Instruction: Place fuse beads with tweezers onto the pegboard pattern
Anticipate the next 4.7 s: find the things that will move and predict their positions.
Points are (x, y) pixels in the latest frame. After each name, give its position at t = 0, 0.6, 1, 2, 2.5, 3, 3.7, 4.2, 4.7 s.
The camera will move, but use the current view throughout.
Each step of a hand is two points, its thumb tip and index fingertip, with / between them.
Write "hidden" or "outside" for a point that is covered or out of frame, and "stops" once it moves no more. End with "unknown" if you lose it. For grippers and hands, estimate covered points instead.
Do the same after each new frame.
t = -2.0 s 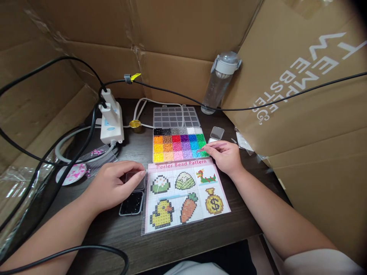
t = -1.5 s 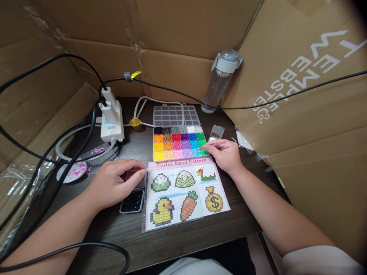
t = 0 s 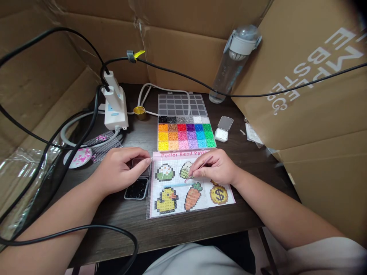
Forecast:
pink tweezers: (196, 170) (216, 133) (214, 136) stops
right hand: (191, 176)/(189, 175) (218, 131)/(215, 134) (213, 135)/(211, 139) (215, 135)/(213, 138) (212, 137)/(209, 140) stops

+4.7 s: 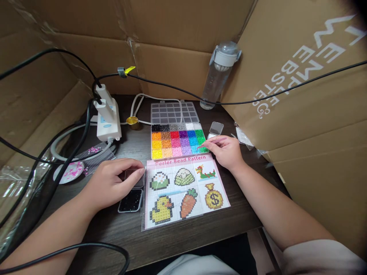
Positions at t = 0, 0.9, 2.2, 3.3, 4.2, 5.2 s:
pink tweezers: (206, 144) (192, 177) (192, 176) (190, 173) (195, 177) (191, 174)
left hand: (143, 170)/(143, 171) (145, 171)/(145, 171) (145, 170)/(145, 172) (146, 171)/(146, 171) (155, 184)/(163, 180) (139, 166)/(139, 166)
right hand: (204, 143)/(202, 146) (189, 179)/(187, 181) (188, 181)/(187, 181) (185, 174)/(186, 177) (192, 185)/(193, 179) (187, 176)/(187, 177)

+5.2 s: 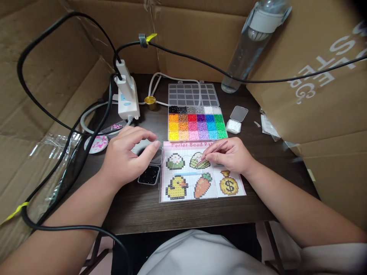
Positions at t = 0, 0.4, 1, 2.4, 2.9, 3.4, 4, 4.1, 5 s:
pink tweezers: (207, 157) (209, 156) (208, 155) (210, 154) (234, 123) (227, 124) (223, 126) stops
left hand: (156, 142)/(156, 143) (160, 147)/(159, 148) (163, 150)/(161, 149) (162, 152)/(161, 150) (158, 150)/(158, 149) stops
right hand: (203, 158)/(203, 159) (205, 157)/(204, 159) (204, 156)/(204, 158) (207, 157)/(206, 158) (233, 118)/(230, 121) (224, 122)/(222, 125) (222, 123)/(219, 126) stops

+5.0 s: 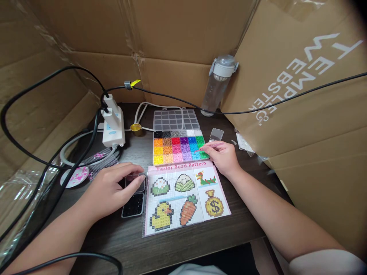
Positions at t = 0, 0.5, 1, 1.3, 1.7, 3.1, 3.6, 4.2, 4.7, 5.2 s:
pink tweezers: (204, 149) (205, 149) (205, 148) (205, 149) (206, 148) (205, 149) (205, 149) (206, 149) (201, 170) (197, 178)
right hand: (203, 146)/(201, 150) (204, 147)/(201, 152) (205, 145)/(201, 150) (204, 146)/(202, 150) (206, 145)/(203, 150) (205, 146)/(203, 149) (204, 147)/(203, 150) (205, 148)/(202, 151) (195, 175)/(194, 177) (190, 187)/(188, 185)

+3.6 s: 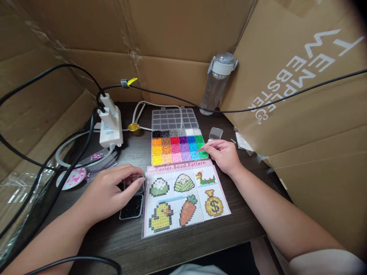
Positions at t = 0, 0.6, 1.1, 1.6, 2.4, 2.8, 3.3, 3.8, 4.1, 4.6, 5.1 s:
pink tweezers: (204, 148) (205, 148) (200, 170) (196, 178) (197, 178) (195, 180) (199, 172) (196, 192) (192, 191) (197, 184) (196, 185)
left hand: (143, 180)/(143, 177) (143, 180)/(144, 178) (145, 181)/(146, 179) (146, 181)/(147, 179) (146, 181)/(147, 179) (146, 181)/(147, 179) (138, 181)/(141, 177) (167, 199)/(175, 200) (173, 201)/(171, 209) (172, 202)/(172, 206) (172, 203)/(174, 207)
right hand: (203, 146)/(202, 149) (204, 147)/(202, 150) (194, 175)/(193, 177) (189, 187)/(188, 186) (190, 187)/(188, 186) (190, 187)/(188, 187) (193, 179)/(193, 178) (195, 200)/(197, 192) (192, 200)/(193, 191) (192, 192)/(194, 186) (192, 192)/(193, 186)

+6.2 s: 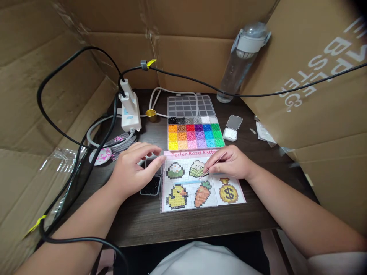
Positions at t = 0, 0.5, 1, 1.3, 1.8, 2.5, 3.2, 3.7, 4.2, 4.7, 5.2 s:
pink tweezers: (213, 166) (213, 165) (212, 165) (223, 141) (226, 132) (224, 136) (221, 137) stops
right hand: (207, 173)/(205, 170) (207, 172)/(204, 170) (206, 172)/(204, 170) (220, 142)/(217, 143) (224, 127)/(222, 130) (220, 133)/(219, 136) stops

